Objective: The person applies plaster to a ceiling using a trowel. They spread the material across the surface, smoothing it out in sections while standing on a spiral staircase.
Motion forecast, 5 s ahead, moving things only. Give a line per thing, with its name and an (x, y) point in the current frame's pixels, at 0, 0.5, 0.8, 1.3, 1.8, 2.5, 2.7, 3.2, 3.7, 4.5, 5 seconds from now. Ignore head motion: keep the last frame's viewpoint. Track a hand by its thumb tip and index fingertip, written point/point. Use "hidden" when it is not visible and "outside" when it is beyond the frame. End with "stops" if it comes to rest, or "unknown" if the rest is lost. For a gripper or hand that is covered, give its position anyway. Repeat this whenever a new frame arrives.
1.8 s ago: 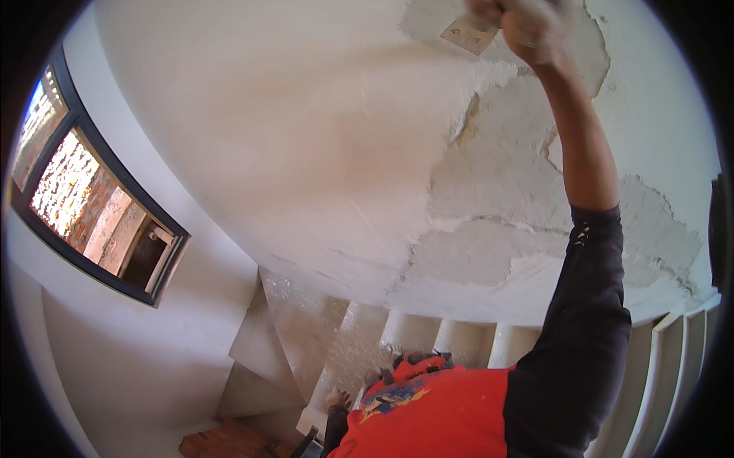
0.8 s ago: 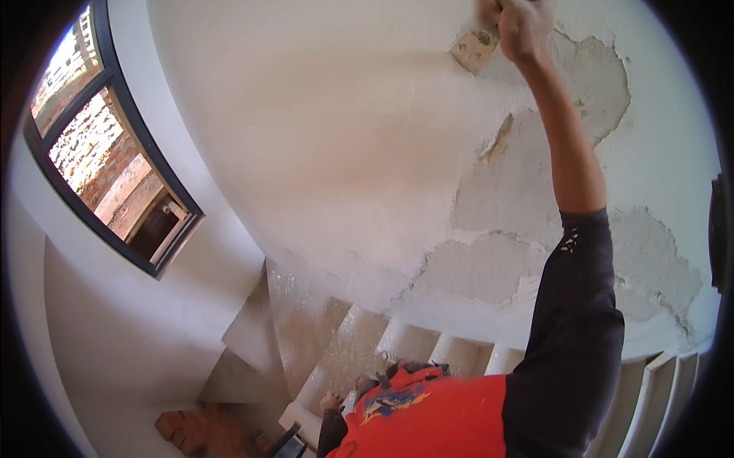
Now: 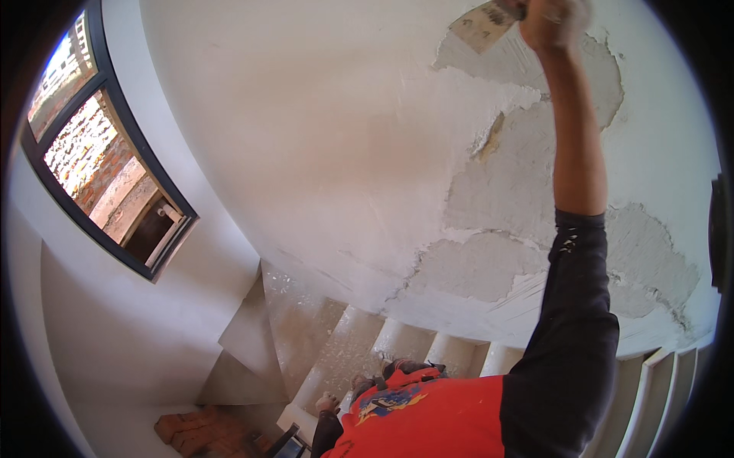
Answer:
metal putty knife with black and red handle: (498, 16) (478, 29) (489, 12) (469, 63) (396, 237) (379, 281) (387, 281) (486, 175) (466, 47) (467, 31) (450, 43)
left hand: (326, 390)/(332, 391) (325, 389)/(330, 390) (329, 385)/(335, 386) (321, 395)/(328, 396) (303, 341)/(310, 342) (392, 328)/(387, 306) (392, 326)/(390, 304) (338, 336)/(337, 329) (346, 403)/(345, 404) (328, 390)/(333, 392) (325, 393)/(330, 396)
right hand: outside outside outside (459, 48)/(478, 63) (390, 303)/(394, 296) (391, 346)/(390, 341) (391, 352)/(391, 346) (465, 204)/(477, 190) outside/(477, 1) outside outside

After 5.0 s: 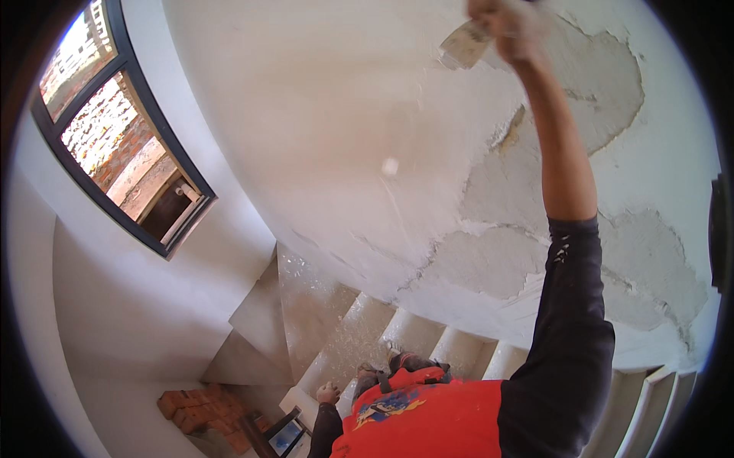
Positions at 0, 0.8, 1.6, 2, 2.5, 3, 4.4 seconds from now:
metal putty knife with black and red handle: (477, 34) (457, 49) (467, 57) (507, 48) (501, 36) (502, 58) (560, 46)
right hand: outside outside/(468, 8) outside/(459, 9) outside outside outside/(488, 7) outside/(586, 15)

